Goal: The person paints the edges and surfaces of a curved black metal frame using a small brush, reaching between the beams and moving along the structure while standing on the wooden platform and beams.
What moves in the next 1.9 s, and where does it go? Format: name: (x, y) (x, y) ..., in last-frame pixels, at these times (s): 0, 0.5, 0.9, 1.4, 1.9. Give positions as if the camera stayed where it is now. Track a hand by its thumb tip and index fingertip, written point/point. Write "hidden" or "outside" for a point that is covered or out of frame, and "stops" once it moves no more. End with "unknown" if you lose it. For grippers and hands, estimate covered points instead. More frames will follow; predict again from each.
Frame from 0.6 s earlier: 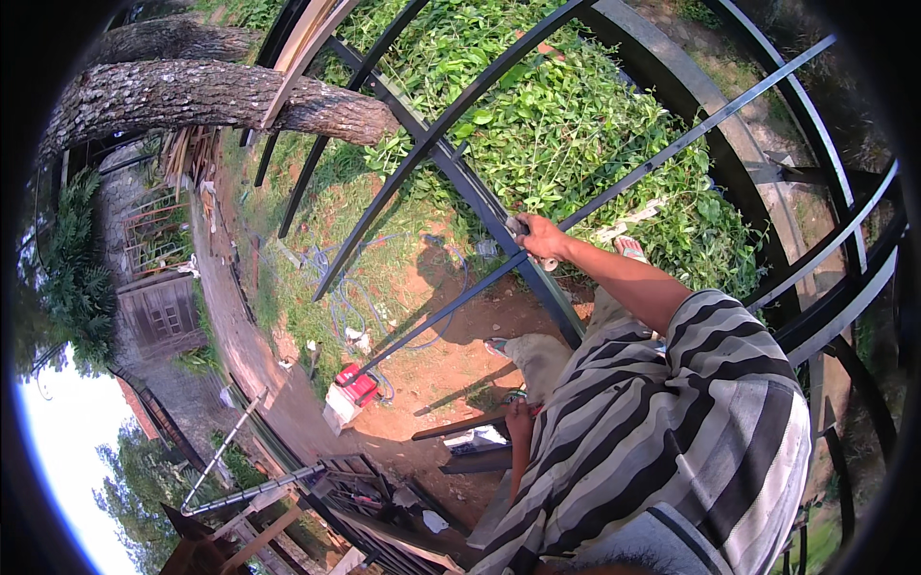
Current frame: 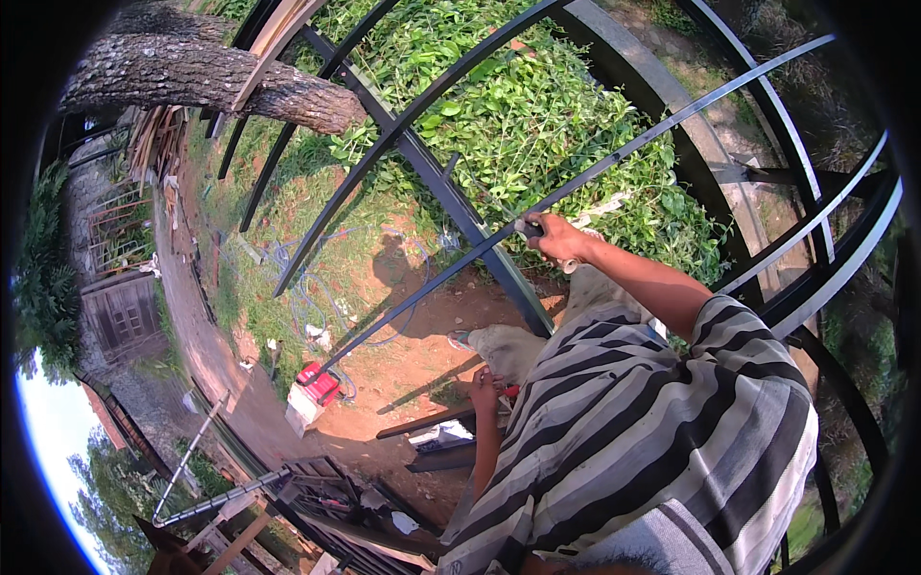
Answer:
long-handled small paint roller: (511, 230) (508, 236) (478, 211) (458, 229) (404, 245)
left hand: (484, 369)/(488, 367) (486, 355)/(490, 352) (509, 408)/(514, 403) (500, 406)/(504, 401) (426, 305)/(434, 293)
right hand: (526, 245)/(522, 224) (574, 221)/(552, 209) (513, 171)/(503, 168) (498, 206)/(492, 196) (448, 275)/(449, 251)

